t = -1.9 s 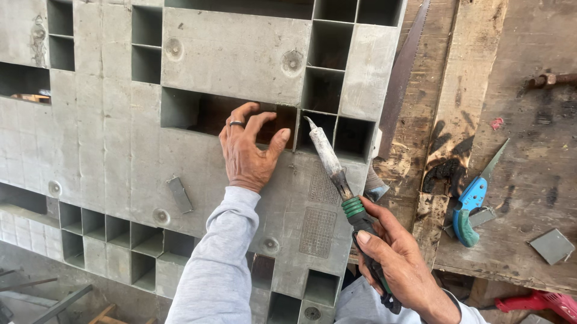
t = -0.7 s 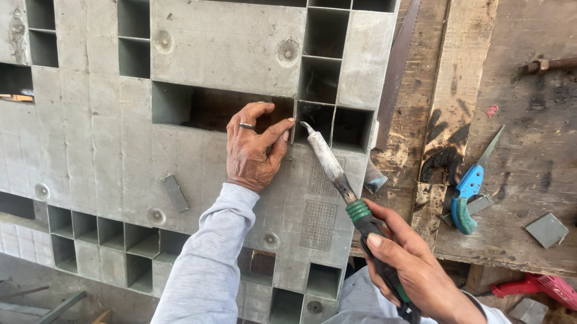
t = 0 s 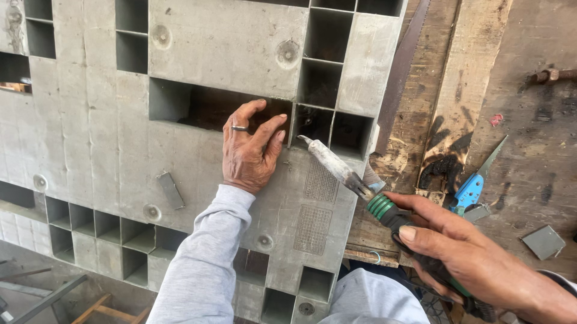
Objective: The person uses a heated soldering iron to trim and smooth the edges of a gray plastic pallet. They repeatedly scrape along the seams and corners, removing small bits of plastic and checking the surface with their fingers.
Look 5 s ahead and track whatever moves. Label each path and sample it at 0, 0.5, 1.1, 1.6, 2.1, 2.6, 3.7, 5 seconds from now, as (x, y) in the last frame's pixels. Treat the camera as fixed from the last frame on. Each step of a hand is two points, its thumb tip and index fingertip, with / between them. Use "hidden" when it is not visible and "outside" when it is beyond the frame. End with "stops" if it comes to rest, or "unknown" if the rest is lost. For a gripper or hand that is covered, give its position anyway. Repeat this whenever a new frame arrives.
soldering iron with green and black handle: (379, 204) (348, 209) (324, 214) (333, 207) (341, 201) (347, 202) (360, 188) (336, 204)
right hand: (405, 231)/(392, 207) (357, 250)/(350, 224) (328, 243)/(327, 224) (330, 250)/(333, 200) (342, 242)/(338, 206) (348, 235)/(355, 232) (389, 219)/(367, 217) (333, 241)/(344, 194)

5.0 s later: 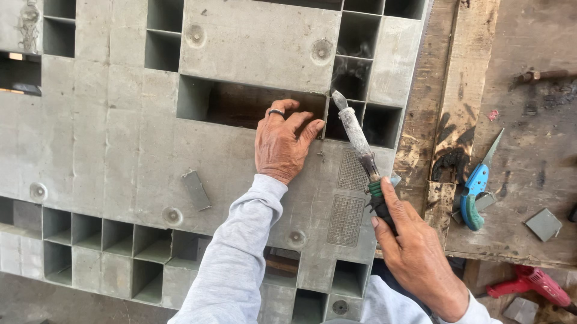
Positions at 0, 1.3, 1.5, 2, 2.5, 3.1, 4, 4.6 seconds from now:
soldering iron with green and black handle: (377, 187) (390, 184) (395, 181) (414, 171) (417, 163) (423, 160) (425, 164) (415, 169)
left hand: (323, 125)/(308, 116) (322, 127)/(323, 113) (320, 127)/(320, 114) (318, 124)/(315, 112) (317, 124)/(312, 114) (318, 123)/(307, 117) stops
right hand: (375, 223)/(385, 177) (416, 202)/(405, 206) (428, 194)/(431, 214) (457, 167)/(439, 191) (463, 152)/(421, 179) (463, 148)/(427, 178) (468, 151)/(432, 177) (459, 159)/(422, 185)

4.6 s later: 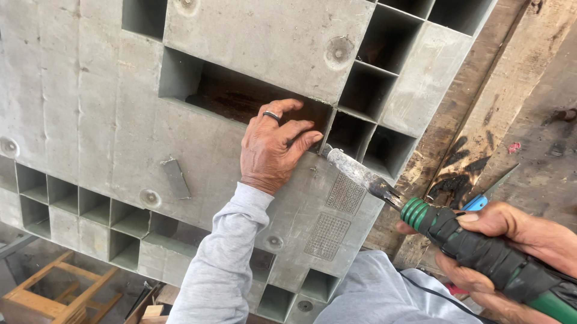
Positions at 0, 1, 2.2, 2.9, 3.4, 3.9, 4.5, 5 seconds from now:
soldering iron with green and black handle: (414, 212) (414, 212) (409, 214) (409, 222) (387, 225) (369, 233) stops
left hand: (321, 137)/(309, 125) (319, 136)/(306, 125) (319, 139)/(306, 128) (318, 138)/(305, 126) (321, 139)/(321, 122) (326, 141)/(323, 126) stops
right hand: (465, 222)/(416, 228) (473, 222)/(417, 229) (470, 231)/(416, 226) (449, 237)/(424, 259) (412, 254)/(407, 262) (387, 266)/(375, 248) (380, 271)/(372, 242) (384, 273)/(370, 244)

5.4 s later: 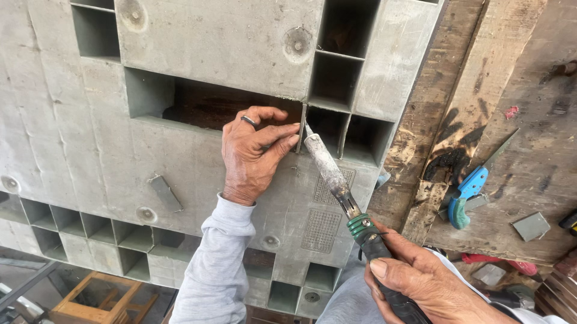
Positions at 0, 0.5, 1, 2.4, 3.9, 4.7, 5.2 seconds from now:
soldering iron with green and black handle: (361, 226) (363, 219) (365, 215) (371, 225) (440, 135) (463, 108) (426, 192)
left hand: (300, 140)/(297, 125) (299, 139)/(297, 125) (300, 140)/(296, 126) (299, 140)/(296, 127) (268, 122)/(255, 100) (269, 119)/(259, 97) (259, 117)/(252, 99)
right hand: (377, 261)/(366, 234) (376, 254)/(364, 232) (379, 254)/(367, 228) (401, 253)/(396, 263) (466, 173)/(443, 126) (517, 128)/(463, 112) (436, 244)/(439, 185)

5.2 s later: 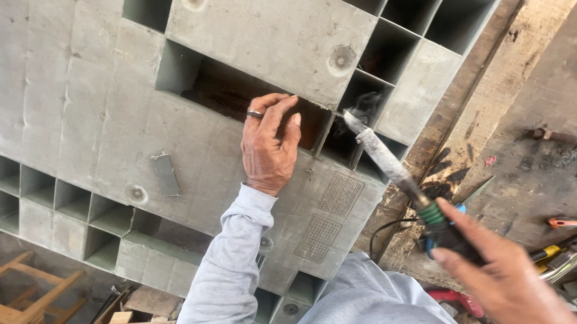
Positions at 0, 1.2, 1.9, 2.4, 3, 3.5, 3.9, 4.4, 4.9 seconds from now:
soldering iron with green and black handle: (430, 212) (398, 210) (390, 213) (376, 209) (356, 213) (359, 234) (441, 204) (424, 170) (431, 176)
left hand: (297, 116)/(294, 98) (317, 75)/(318, 39) (320, 71)/(320, 32) (325, 66)/(324, 22) (390, 29)/outside (390, 29)/outside (394, 26)/outside stops
right hand: (436, 262)/(442, 208) (394, 248)/(407, 200) (383, 248)/(399, 204) (362, 245)/(389, 203) (338, 245)/(369, 210) (348, 264)/(379, 229) (426, 242)/(434, 211) (423, 223)/(417, 197) (436, 226)/(430, 204)

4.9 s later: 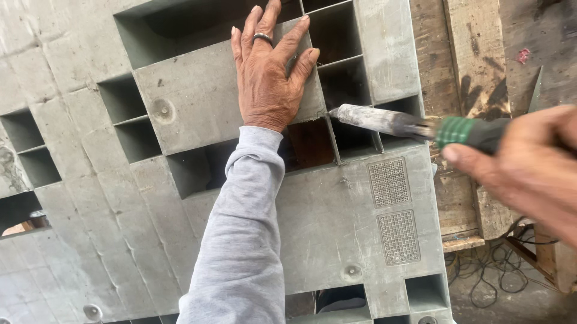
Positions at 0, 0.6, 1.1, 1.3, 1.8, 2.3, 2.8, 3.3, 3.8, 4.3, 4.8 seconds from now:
soldering iron with green and black handle: (452, 132) (458, 150) (481, 159) (469, 150) (405, 148) (539, 129) (351, 236) (295, 268) (279, 238) (304, 222) (306, 228)
left hand: (319, 51)/(307, 20) (318, 48)/(307, 17) (319, 46)/(307, 14) (314, 44)/(298, 13) (303, 48)/(285, 19) (281, 36)/(269, 21) (370, 276)/(367, 248) (305, 305)/(306, 290) (278, 274)/(281, 280) (308, 261)/(319, 264) (309, 269)/(316, 261)
right hand: (498, 173)/(473, 156) (516, 187)/(465, 168) (512, 175)/(486, 137) (518, 163)/(480, 155) (466, 128)/(432, 165) (516, 184)/(518, 147) (379, 285)/(390, 241) (372, 173)/(367, 139) (367, 147)/(368, 111) (372, 144)/(369, 109) (372, 144)/(367, 109)

